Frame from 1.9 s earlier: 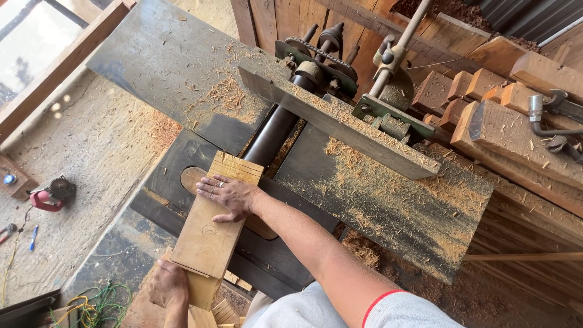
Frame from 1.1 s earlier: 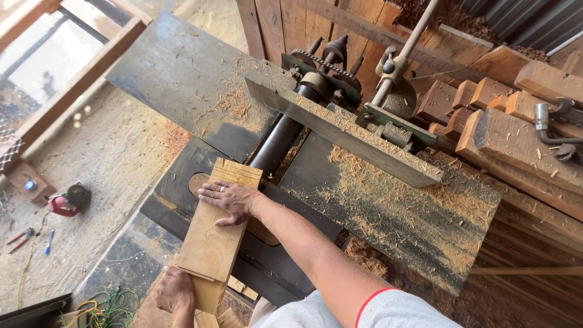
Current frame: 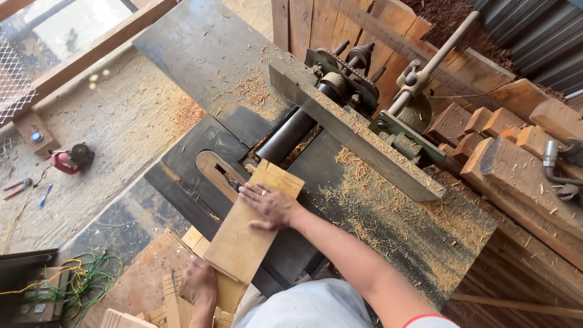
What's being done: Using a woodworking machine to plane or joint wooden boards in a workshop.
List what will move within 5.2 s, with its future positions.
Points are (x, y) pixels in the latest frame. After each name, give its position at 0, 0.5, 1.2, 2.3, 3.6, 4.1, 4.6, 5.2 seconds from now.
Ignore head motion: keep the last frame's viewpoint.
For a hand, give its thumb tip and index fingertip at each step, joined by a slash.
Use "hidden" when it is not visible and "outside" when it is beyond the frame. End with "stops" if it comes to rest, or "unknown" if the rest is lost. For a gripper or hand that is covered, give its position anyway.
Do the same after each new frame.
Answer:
light wooden board with kerf cuts at the ends: (248, 233) (240, 225) (238, 218) (233, 215) (261, 226) (255, 217) (256, 214) (255, 210)
left hand: (193, 258)/(200, 270) (187, 252)/(197, 270) (186, 251)/(199, 272) (185, 249)/(195, 265) (251, 252)/(230, 264) (239, 244)/(227, 264) (238, 240)/(226, 263) (236, 238)/(232, 262)
right hand: (248, 225)/(241, 192) (240, 213)/(230, 182) (238, 207)/(226, 179) (235, 205)/(221, 177) (256, 211)/(248, 186) (251, 201)/(244, 178) (250, 199)/(243, 176) (250, 196)/(242, 173)

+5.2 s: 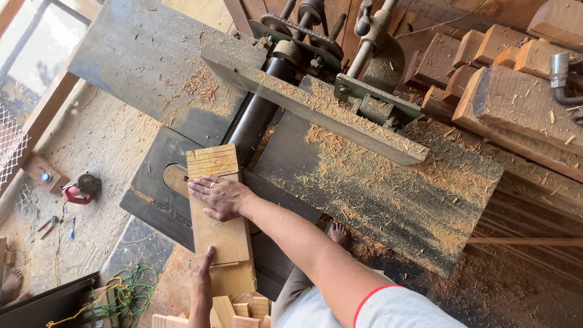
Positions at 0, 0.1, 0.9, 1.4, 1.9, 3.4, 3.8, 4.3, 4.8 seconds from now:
light wooden board with kerf cuts at the ends: (220, 219) (220, 218) (220, 217) (235, 228) (234, 221) (229, 217) (228, 215) (229, 230) (244, 257)
left hand: (210, 250)/(214, 271) (210, 249)/(214, 272) (216, 255)/(212, 259) (226, 257)/(228, 271) (227, 247)/(231, 263) (222, 241)/(223, 254) (220, 240)/(221, 253) (224, 258)/(225, 275) (222, 276)/(202, 289)
right hand: (205, 209)/(192, 187) (205, 209)/(192, 187) (204, 208)/(188, 186) (219, 217)/(207, 193) (219, 212)/(206, 189) (213, 203)/(198, 186) (210, 202)/(194, 185) (209, 222)/(193, 203) (240, 253)/(237, 220)

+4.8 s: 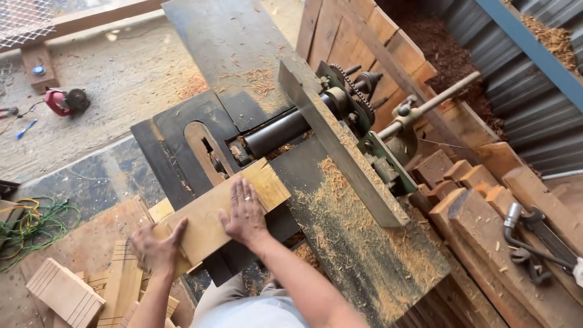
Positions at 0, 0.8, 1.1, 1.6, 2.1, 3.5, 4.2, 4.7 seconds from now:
light wooden board with kerf cuts at the ends: (217, 217) (214, 180) (215, 179) (211, 176) (214, 173) (214, 170) (203, 176) (210, 192)
left hand: (186, 223)/(155, 227) (173, 177)/(156, 192) (170, 176)/(156, 193) (170, 174)/(155, 190) (171, 170)/(153, 186) (171, 169)/(156, 188) (161, 179)/(144, 194) (172, 196)/(158, 205)
right hand: (221, 208)/(236, 179) (221, 172)/(231, 143) (218, 170)/(230, 141) (216, 169)/(228, 138) (215, 167)/(228, 135) (215, 162)/(226, 128) (203, 172)/(214, 135) (220, 186)/(225, 158)

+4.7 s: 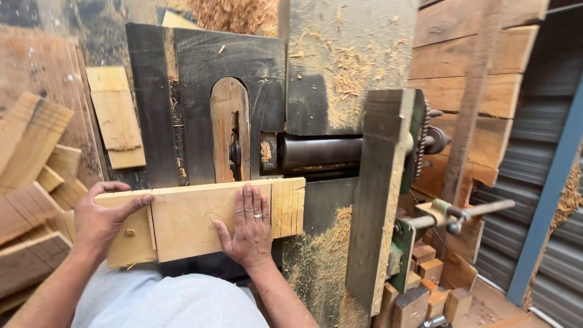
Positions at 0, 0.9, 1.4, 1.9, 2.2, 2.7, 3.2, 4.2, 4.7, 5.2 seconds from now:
light wooden board with kerf cuts at the ends: (200, 221) (202, 210) (207, 212) (208, 201) (209, 199) (217, 190) (217, 192) (211, 178) (178, 246) (189, 229)
left hand: (147, 200)/(119, 188) (145, 181)/(124, 183) (146, 177)/(126, 179) (144, 156)/(128, 166) (143, 159)/(132, 164) (144, 149)/(132, 156) (146, 157)/(143, 157) (133, 149)/(125, 150) (111, 219)/(101, 225) (133, 207)/(116, 215)
right hand: (217, 222)/(242, 190) (220, 213)/(250, 180) (219, 219)/(250, 186) (219, 211)/(254, 179) (218, 213)/(254, 176) (220, 207)/(257, 167) (221, 205)/(256, 165) (213, 189)/(245, 145) (182, 258)/(213, 214) (209, 231)/(223, 202)

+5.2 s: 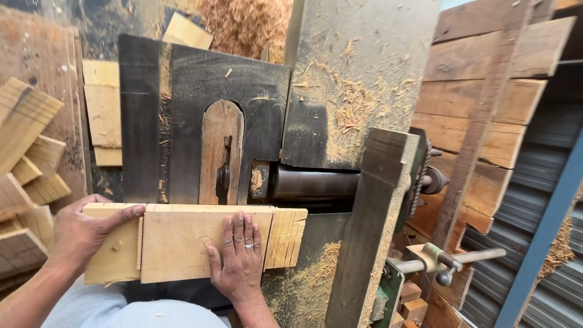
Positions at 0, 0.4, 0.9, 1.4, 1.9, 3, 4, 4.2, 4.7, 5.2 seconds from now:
light wooden board with kerf cuts at the ends: (193, 242) (195, 235) (195, 235) (198, 236) (201, 238) (219, 225) (224, 215) (228, 216) (229, 209) (229, 205)
left hand: (138, 214)/(119, 218) (136, 211)/(113, 226) (136, 210)/(112, 223) (137, 204)/(112, 214) (135, 196)/(113, 196) (141, 185)/(125, 185) (142, 175)/(129, 178) (146, 178)/(137, 181) (149, 167)/(137, 168) (151, 165)/(143, 164)
right hand: (213, 247)/(231, 219) (214, 243)/(232, 212) (214, 241)/(235, 210) (217, 237)/(242, 208) (209, 247)/(246, 214) (214, 238)/(252, 204) (221, 235)/(259, 199) (223, 235)/(262, 199) (225, 232)/(265, 196) (225, 226)/(265, 189)

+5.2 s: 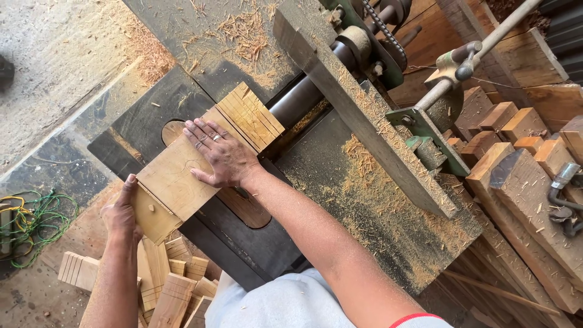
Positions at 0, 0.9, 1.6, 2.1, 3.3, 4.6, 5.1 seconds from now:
light wooden board with kerf cuts at the ends: (199, 164) (186, 153) (197, 254) (234, 229) (221, 192) (213, 183) (207, 182)
left hand: (132, 177)/(138, 185) (124, 183)/(135, 187) (151, 278)/(133, 280) (185, 257)/(155, 255) (143, 190)/(148, 202) (130, 187)/(131, 205) (127, 185)/(130, 207)
right hand: (191, 171)/(187, 127) (173, 159)/(162, 119) (246, 270)/(213, 241) (238, 236)/(241, 197) (219, 196)/(222, 158) (215, 176)/(212, 149) (219, 170)/(208, 147)

